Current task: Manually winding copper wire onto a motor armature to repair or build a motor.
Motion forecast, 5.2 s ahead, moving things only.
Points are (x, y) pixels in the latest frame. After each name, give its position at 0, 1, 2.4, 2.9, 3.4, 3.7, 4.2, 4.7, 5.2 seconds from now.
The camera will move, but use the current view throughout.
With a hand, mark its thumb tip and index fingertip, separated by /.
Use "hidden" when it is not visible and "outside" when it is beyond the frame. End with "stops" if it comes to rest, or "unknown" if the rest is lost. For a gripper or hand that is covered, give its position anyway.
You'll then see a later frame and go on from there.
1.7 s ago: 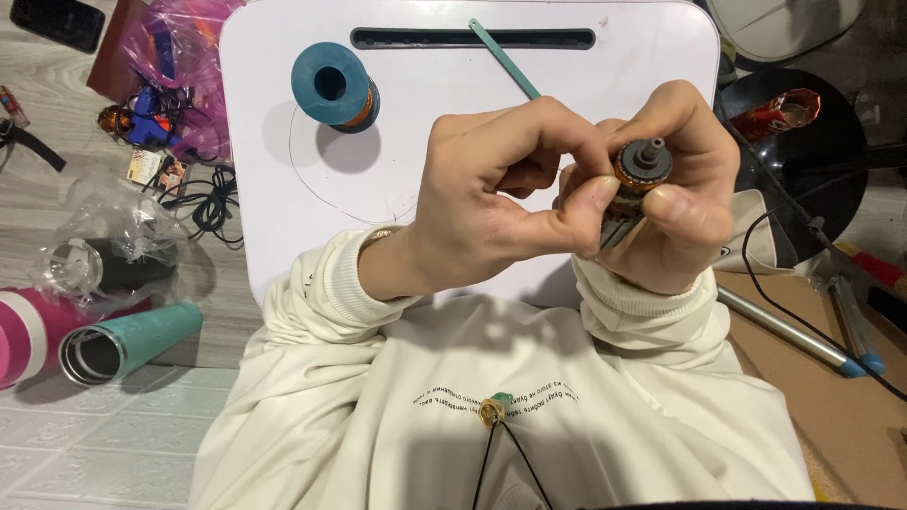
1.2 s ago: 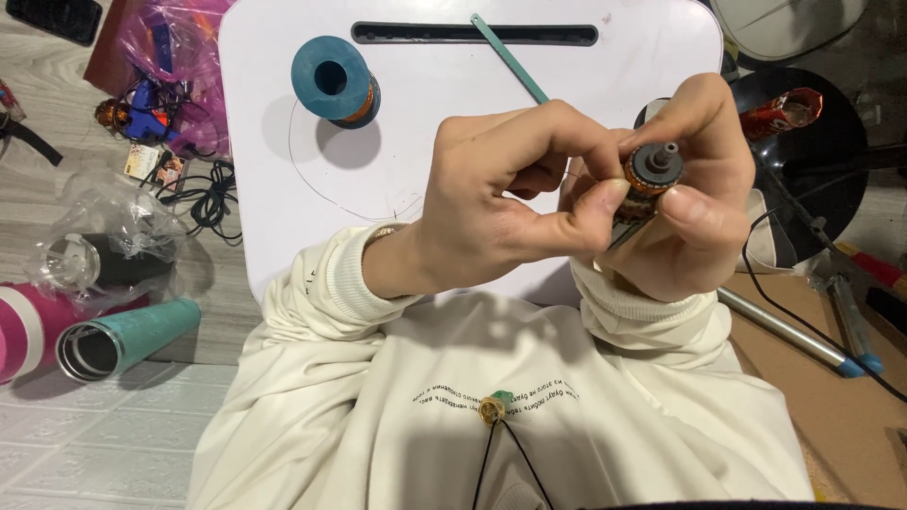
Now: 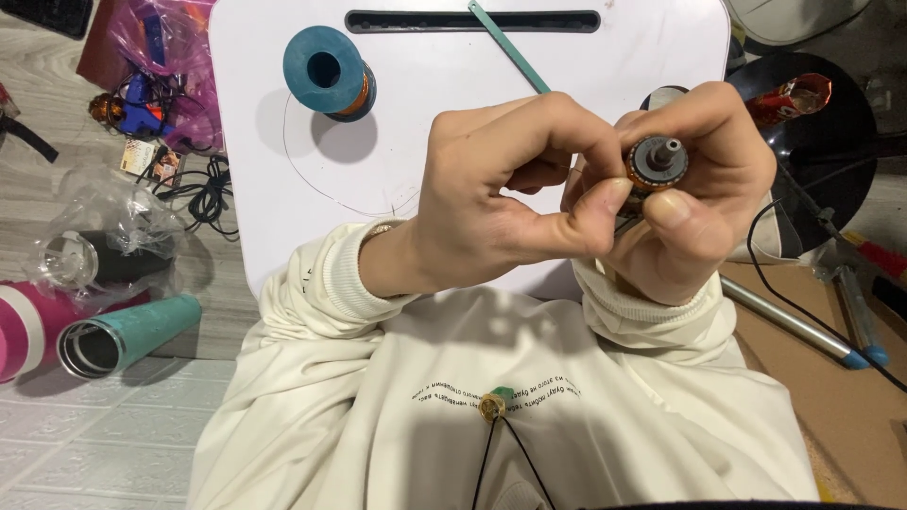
motor armature: (652, 173) (654, 186) (658, 173) (660, 180) (659, 187) (660, 188) (674, 194) (669, 180) (665, 177)
thin copper wire strand: (626, 176) (624, 185) (630, 179) (634, 190) (627, 201) (625, 193) (621, 189) (630, 187) (620, 186)
left hand: (615, 198)/(602, 177) (615, 199)/(603, 183) (624, 198)/(607, 179) (629, 208)/(612, 190) (616, 207)/(606, 197) (612, 205)/(600, 188) (608, 203)/(609, 180) (616, 203)/(624, 174) (607, 204)/(612, 178)
right hand: (663, 194)/(650, 142) (655, 215)/(670, 129) (672, 195)/(648, 145) (663, 207)/(655, 149) (657, 216)/(654, 152) (670, 204)/(693, 132) (676, 207)/(695, 144) (661, 199)/(698, 131) (661, 189)/(698, 126)

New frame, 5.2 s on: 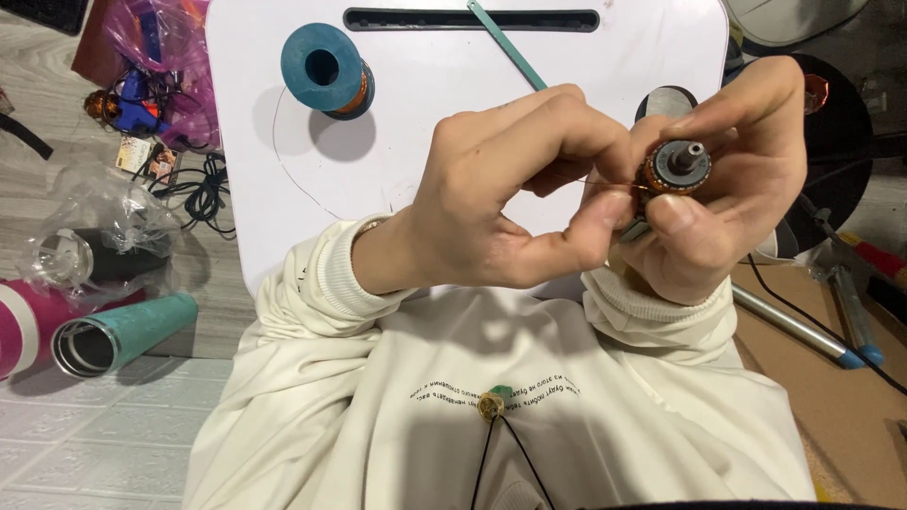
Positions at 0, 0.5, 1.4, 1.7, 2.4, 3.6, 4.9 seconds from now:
motor armature: (672, 177) (670, 181) (701, 171) (717, 167) (681, 179) (652, 159) (652, 167)
thin copper wire strand: (628, 186) (637, 200) (624, 190) (608, 185) (646, 197) (614, 164) (626, 179)
left hand: (614, 203)/(620, 178) (632, 212)/(620, 186) (582, 207)/(575, 183) (566, 199)/(566, 178) (626, 198)/(636, 157) (608, 183)/(603, 167) (616, 196)/(599, 190)
right hand: (668, 189)/(706, 125) (672, 195)/(701, 132) (701, 191)/(735, 134) (727, 187)/(755, 134) (678, 199)/(725, 142) (640, 194)/(680, 120) (658, 192)/(670, 130)

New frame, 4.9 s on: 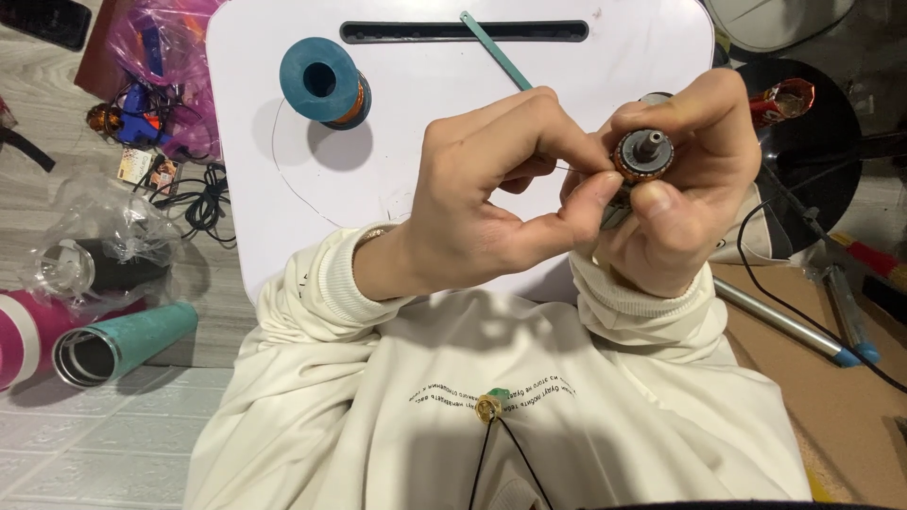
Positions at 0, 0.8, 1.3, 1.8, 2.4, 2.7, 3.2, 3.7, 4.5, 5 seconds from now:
motor armature: (639, 162) (637, 175) (642, 178) (649, 169) (630, 156) (633, 164) (633, 168) (635, 171) (658, 184) (646, 184)
thin copper wire strand: (612, 171) (607, 177) (613, 182) (620, 164) (606, 154) (611, 171) (610, 176) (611, 178) (615, 188) (612, 179)
left hand: (604, 188)/(587, 182) (602, 195)/(582, 186) (603, 198)/(589, 191) (614, 188)/(597, 176) (606, 174)/(590, 156) (608, 188)/(592, 173) (606, 191)/(591, 176) (606, 197)/(592, 173) (608, 208)/(591, 190) (606, 200)/(590, 181)
right hand: (645, 185)/(655, 126) (664, 193)/(644, 140) (649, 199)/(658, 143) (640, 194)/(660, 126) (653, 183)/(610, 99) (661, 188)/(637, 124) (660, 189)/(614, 144) (649, 198)/(611, 147) (628, 205)/(623, 167) (654, 211)/(671, 133)

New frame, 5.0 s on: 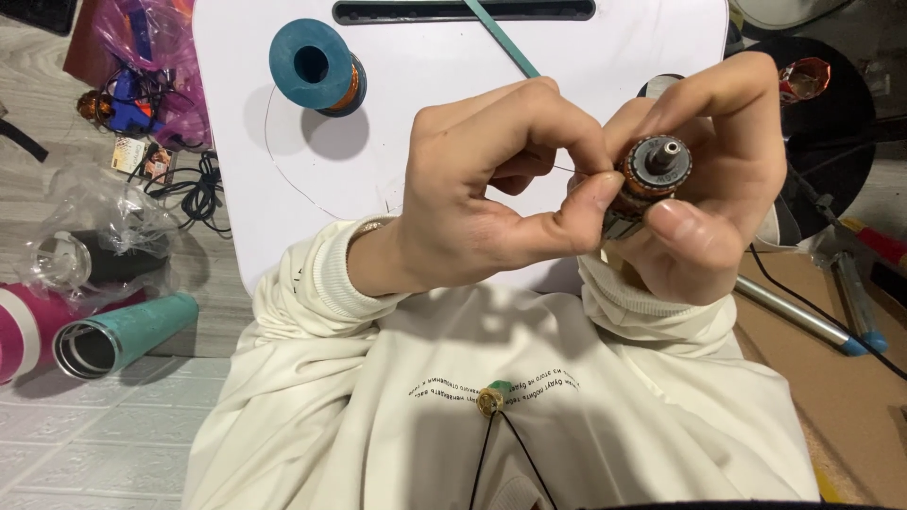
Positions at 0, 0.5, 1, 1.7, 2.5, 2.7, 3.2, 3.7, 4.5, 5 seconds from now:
motor armature: (651, 176) (647, 183) (639, 188) (666, 162) (703, 136) (682, 137) (645, 152) (668, 139) (689, 115) (699, 121)
left hand: (607, 193)/(590, 174) (601, 190)/(586, 170) (596, 186)/(584, 160) (606, 202)/(616, 168) (592, 178)/(606, 133) (614, 197)/(616, 150) (604, 198)/(591, 178) (606, 195)/(598, 171) (591, 201)/(579, 180) (597, 208)/(601, 149)
right hand: (659, 204)/(678, 120) (683, 202)/(648, 149) (663, 206)/(660, 142) (674, 181)/(704, 127) (703, 147)/(756, 93) (679, 145)/(732, 99) (640, 166)/(686, 112) (662, 144)/(710, 104) (691, 129)/(724, 80) (704, 128)/(744, 84)

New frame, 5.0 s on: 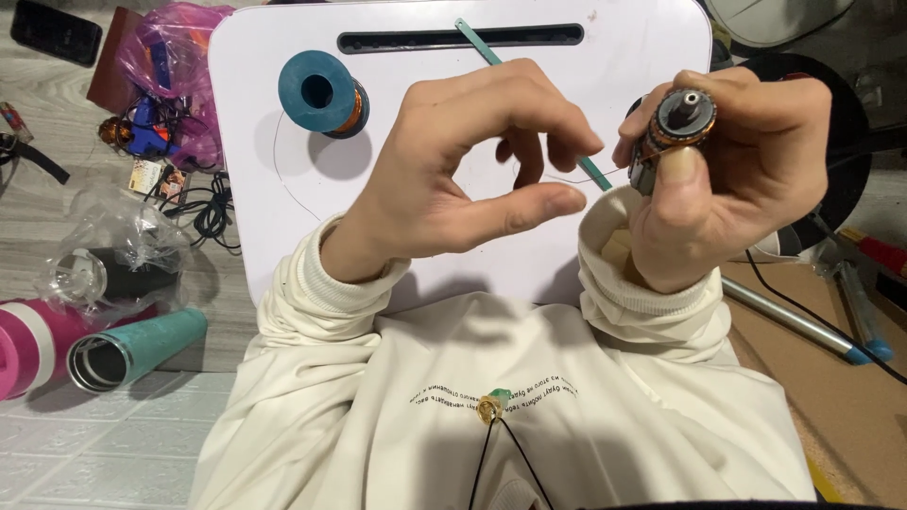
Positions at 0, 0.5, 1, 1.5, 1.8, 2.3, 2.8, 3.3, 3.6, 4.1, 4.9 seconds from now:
motor armature: (676, 127) (634, 149) (625, 153) (619, 160) (624, 161) (629, 165) (625, 171) (625, 175) (626, 175) (615, 163) (605, 131)
thin copper wire strand: (602, 174) (604, 168) (595, 163) (590, 161) (595, 162) (597, 166) (592, 176) (587, 181) (589, 182) (576, 163) (574, 130)
left hand: (582, 208)/(583, 152) (595, 184)/(591, 162) (593, 175)/(586, 159) (583, 174)/(574, 163) (587, 175)/(582, 163) (589, 179)/(580, 169) (587, 186)/(576, 168) (586, 189)/(574, 176) (588, 188)/(577, 175) (576, 175)/(560, 161) (572, 150)/(559, 134)
right hand: (680, 134)/(715, 92) (625, 164)/(665, 114) (636, 172)/(646, 124) (639, 189)/(641, 123) (639, 184)/(647, 127) (642, 186)/(634, 129) (634, 200)/(629, 137) (629, 201)/(603, 155) (630, 201)/(600, 154) (590, 210)/(589, 130) (580, 164)/(614, 103)

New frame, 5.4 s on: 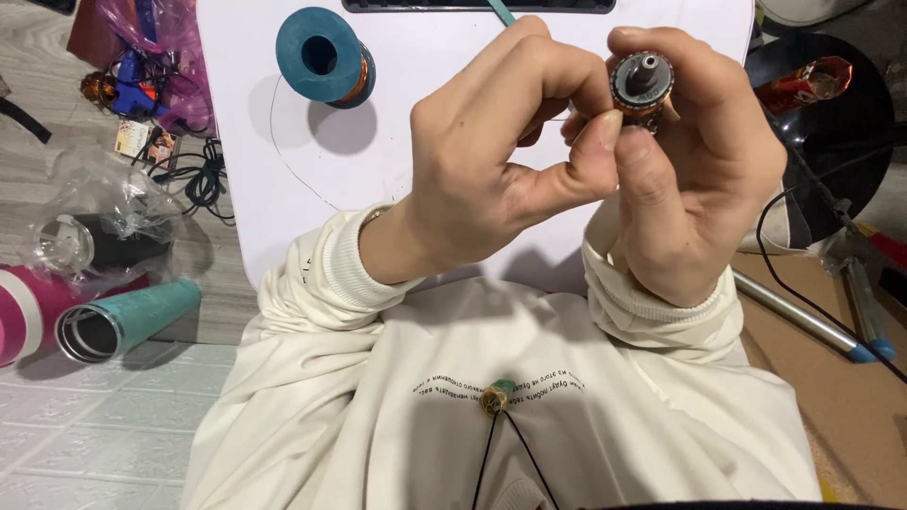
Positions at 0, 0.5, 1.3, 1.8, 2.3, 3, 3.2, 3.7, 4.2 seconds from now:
motor armature: (639, 98) (645, 115) (643, 142) (646, 142) (649, 146) (648, 156) (652, 156) stops
thin copper wire strand: (612, 111) (623, 130) (619, 152) (618, 154) (618, 158) (618, 162) (619, 164) (623, 170) (629, 177)
left hand: (627, 121)/(602, 106) (631, 135)/(612, 115) (632, 158)/(608, 141) (643, 169)/(610, 143) (644, 177)/(609, 146) (643, 181)/(603, 156) (641, 182)/(608, 157) (639, 182)/(613, 161) (637, 181)/(624, 166)
right hand: (618, 134)/(635, 41) (653, 159)/(632, 75) (681, 174)/(629, 99) (668, 172)/(631, 100) (663, 176)/(633, 104) (687, 186)/(617, 112) (685, 183)/(630, 119) (659, 189)/(641, 112) (650, 187)/(679, 112)

